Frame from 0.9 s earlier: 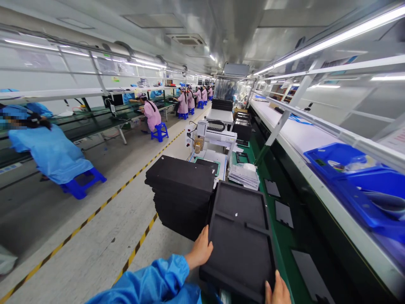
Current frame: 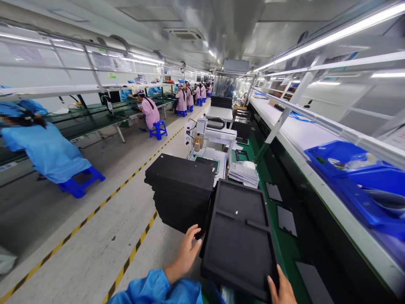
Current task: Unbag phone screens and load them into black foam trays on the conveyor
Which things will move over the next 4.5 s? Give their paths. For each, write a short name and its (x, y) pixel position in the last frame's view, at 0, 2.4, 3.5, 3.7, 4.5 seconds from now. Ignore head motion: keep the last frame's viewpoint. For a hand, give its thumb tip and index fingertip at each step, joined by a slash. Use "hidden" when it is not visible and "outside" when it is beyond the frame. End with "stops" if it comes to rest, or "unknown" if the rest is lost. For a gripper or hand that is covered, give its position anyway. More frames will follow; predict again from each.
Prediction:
black foam tray: (239, 235) (233, 227) stops
phone screen in clear film: (315, 284) outside (305, 267) (298, 274) hidden
silver-backed phone screen: (287, 220) (287, 220) (318, 267) (320, 283) outside
left hand: (199, 240)/(201, 231) (269, 284)/(262, 274) (251, 256)/(248, 259) (246, 248)/(249, 262) outside
right hand: (271, 275)/(274, 266) outside (312, 279)/(313, 279) (334, 294)/(321, 278) outside

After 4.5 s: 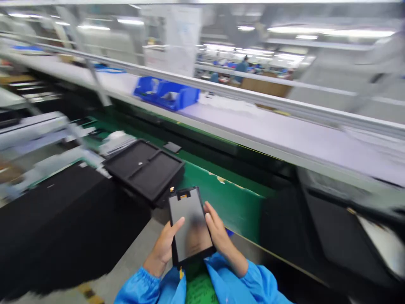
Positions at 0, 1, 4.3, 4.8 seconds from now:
silver-backed phone screen: (190, 225) hidden (332, 237) (332, 237)
phone screen in clear film: (172, 147) hidden outside (391, 256)
left hand: (184, 219)/(188, 215) (305, 263)/(296, 261) unknown

